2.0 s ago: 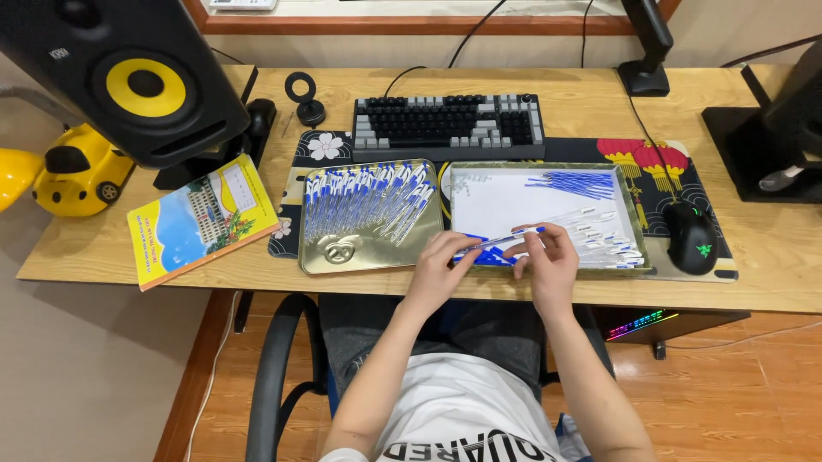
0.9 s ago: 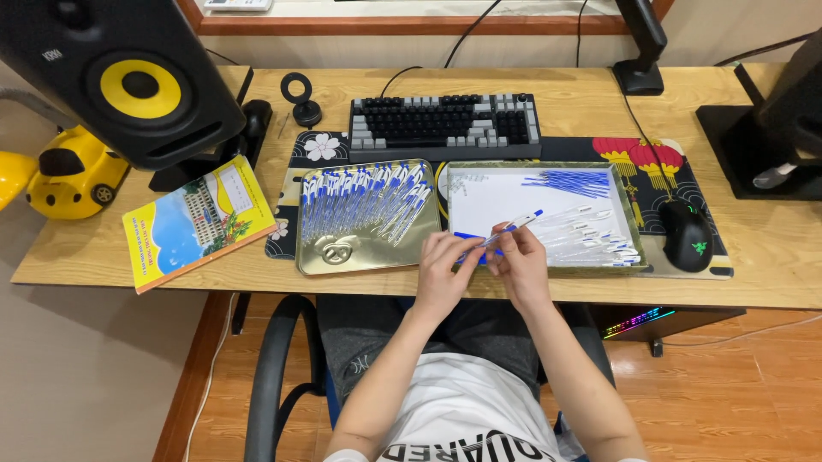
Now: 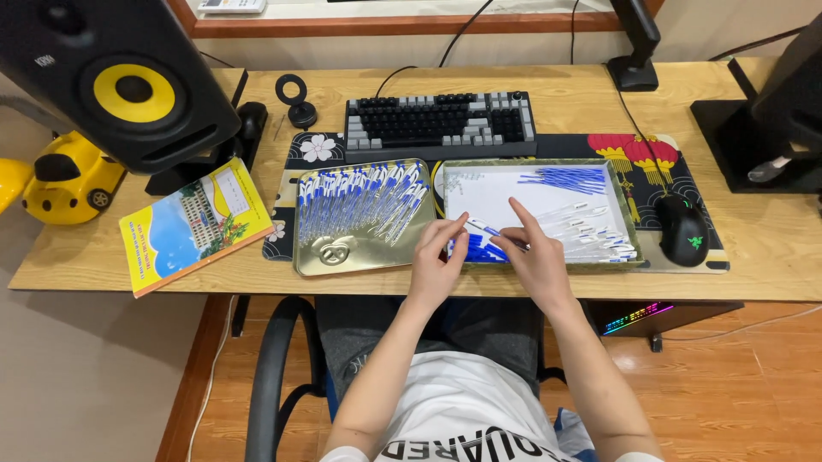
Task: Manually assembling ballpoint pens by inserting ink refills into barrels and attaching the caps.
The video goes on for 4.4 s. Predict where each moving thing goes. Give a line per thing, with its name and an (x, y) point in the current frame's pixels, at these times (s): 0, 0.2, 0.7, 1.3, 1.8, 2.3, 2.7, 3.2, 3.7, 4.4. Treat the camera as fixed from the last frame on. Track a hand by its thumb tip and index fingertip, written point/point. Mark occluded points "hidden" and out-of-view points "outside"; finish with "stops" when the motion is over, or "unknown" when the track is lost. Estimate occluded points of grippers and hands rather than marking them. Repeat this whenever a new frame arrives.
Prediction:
assembled blue and white ballpoint pen: (495, 234) (493, 231) (500, 216) (430, 212) (414, 206) hidden hidden hidden hidden hidden
left hand: (465, 236)/(467, 213) (470, 242)/(458, 220) (481, 260)/(479, 260) (437, 208)/(437, 213) (426, 217)/(421, 200) (425, 198)/(415, 176) (440, 250)/(435, 240) (422, 275)/(416, 272) stops
right hand: (494, 240)/(510, 200) (492, 238)/(493, 221) (503, 221)/(503, 210) (479, 245)/(478, 208) (492, 240)/(487, 217) (490, 240)/(483, 223) (484, 265)/(485, 254) (483, 267)/(484, 265) stops

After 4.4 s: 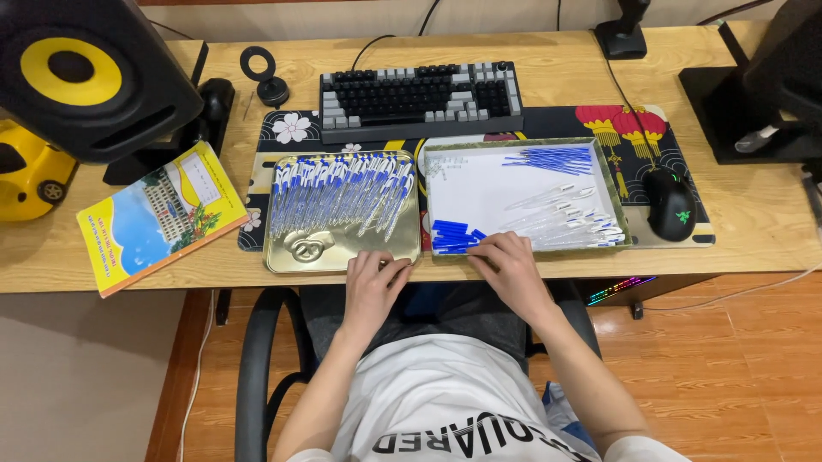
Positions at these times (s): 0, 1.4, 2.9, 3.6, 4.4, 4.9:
clear pen barrel with white clip: hidden hidden (500, 201) (394, 258) (400, 256) (407, 242)
left hand: (409, 267)/(406, 265) (427, 269)/(431, 258) (446, 256)/(450, 243) (418, 233)/(416, 204) (388, 263)/(402, 250) (411, 248)/(412, 240)
right hand: (471, 258)/(469, 255) (537, 169)/(533, 155) (487, 217)/(489, 200) (448, 188)/(444, 184) (451, 195)/(438, 193) (463, 195)/(457, 183)

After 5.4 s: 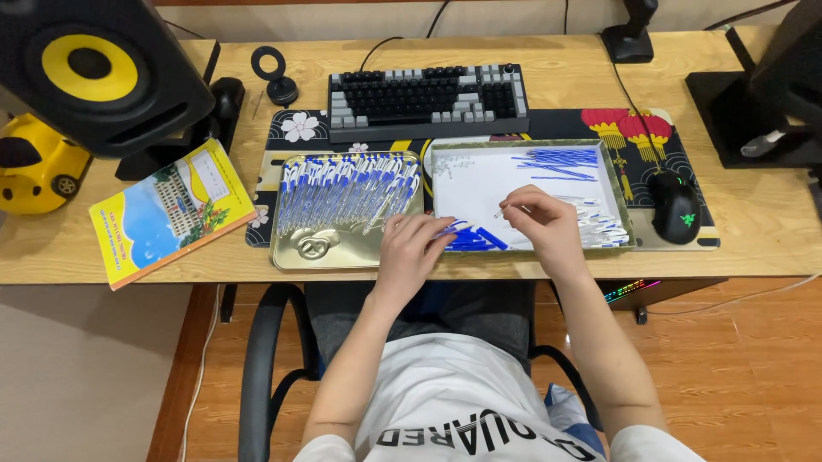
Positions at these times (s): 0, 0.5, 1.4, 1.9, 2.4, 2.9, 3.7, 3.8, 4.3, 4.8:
thin blue ink refill: hidden hidden hidden (540, 157) (516, 196) (500, 207) (519, 204) (530, 203) (510, 199) (487, 208)
left hand: (453, 236)/(455, 220) (456, 237)/(458, 222) (450, 240)/(450, 224) (449, 241)/(449, 225) (443, 234)/(443, 219) (434, 233)/(435, 219) (431, 234)/(430, 220) (430, 234)/(429, 220) (445, 238)/(443, 223) (447, 239)/(445, 223)
right hand: (503, 213)/(502, 208) (481, 223)/(480, 216) (568, 184)/(570, 181) (548, 174)/(536, 168) (534, 187)/(521, 181) (513, 207)/(495, 202) (523, 205)/(504, 195) (529, 205)/(517, 188) (510, 199)/(507, 185) (480, 212)/(479, 200)

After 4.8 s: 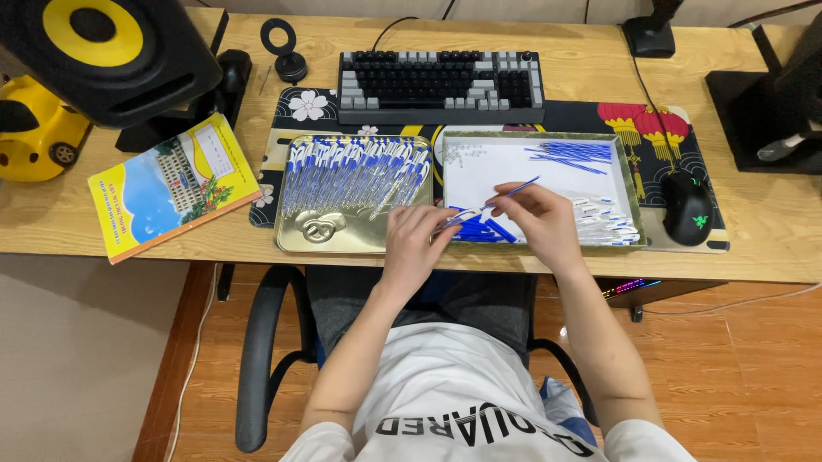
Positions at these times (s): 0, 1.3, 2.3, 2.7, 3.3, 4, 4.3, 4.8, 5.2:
blue pen cap: hidden (514, 200) (500, 209) (497, 209) (488, 206) (469, 216) stops
right hand: (494, 202)/(493, 190) (515, 201)/(519, 184) (499, 205)/(507, 198) (495, 211)/(501, 204) (504, 212)/(502, 194) (498, 236)/(483, 217) (506, 227)/(493, 204) (497, 232)/(487, 206) (494, 237)/(481, 211)

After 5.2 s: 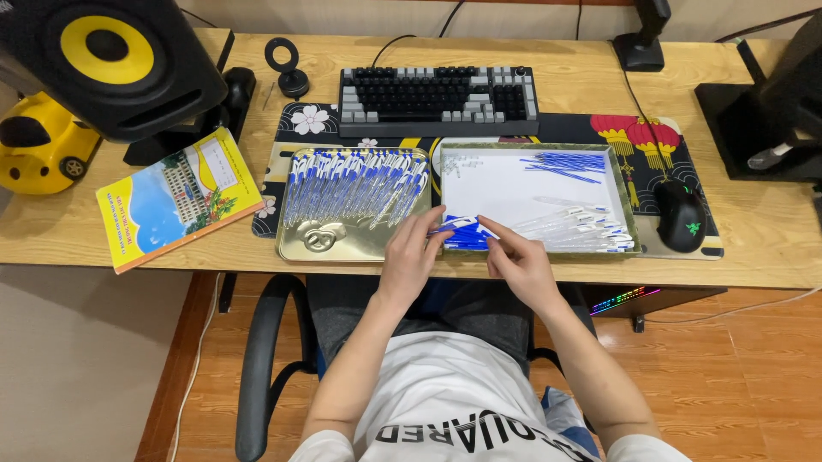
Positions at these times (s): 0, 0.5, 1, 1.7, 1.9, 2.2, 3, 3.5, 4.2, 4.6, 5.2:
clear pen barrel with white clip: (442, 228) (440, 226) (444, 227) (444, 227) (446, 220) (453, 219) (385, 192) hidden hidden hidden hidden
blue pen cap: (465, 221) (465, 217) (468, 219) (468, 220) (468, 211) (479, 210) (401, 178) hidden hidden hidden hidden
left hand: (452, 233)/(445, 212) (449, 230)/(441, 220) (455, 232)/(448, 218) (456, 232)/(447, 220) (456, 225)/(446, 216) (461, 223)/(451, 217) (400, 190)/(385, 188) (396, 191)/(391, 189) (405, 197)/(401, 193) (459, 212)/(459, 227) (400, 237)/(402, 238)
right hand: (491, 244)/(478, 219) (493, 241)/(485, 209) (496, 241)/(482, 219) (491, 249)/(480, 217) (481, 257)/(467, 246) (486, 253)/(478, 227) (499, 250)/(485, 231) (519, 237)/(503, 229) (564, 202)/(560, 197) (529, 191)/(529, 158) (455, 175)/(456, 165)

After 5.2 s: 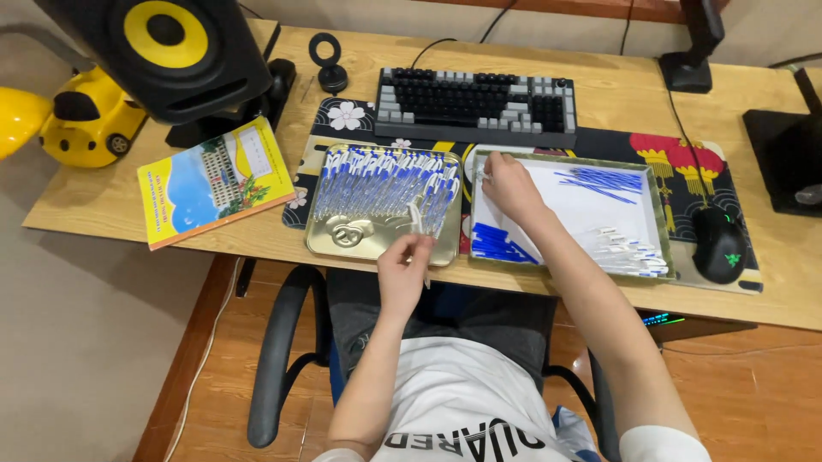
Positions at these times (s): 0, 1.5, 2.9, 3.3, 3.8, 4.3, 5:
clear pen barrel with white clip: (420, 241) (474, 258) (491, 249) (485, 247) (481, 240) stops
left hand: (429, 240)/(431, 242) (483, 263)/(486, 247) (479, 259)/(483, 238) (474, 254)/(475, 243) stops
right hand: (487, 182)/(489, 173) (523, 244)/(523, 235) (524, 245)/(522, 235) (592, 201)/(588, 181) (606, 194)/(606, 186) (601, 202)/(601, 194) (604, 195)/(603, 189)

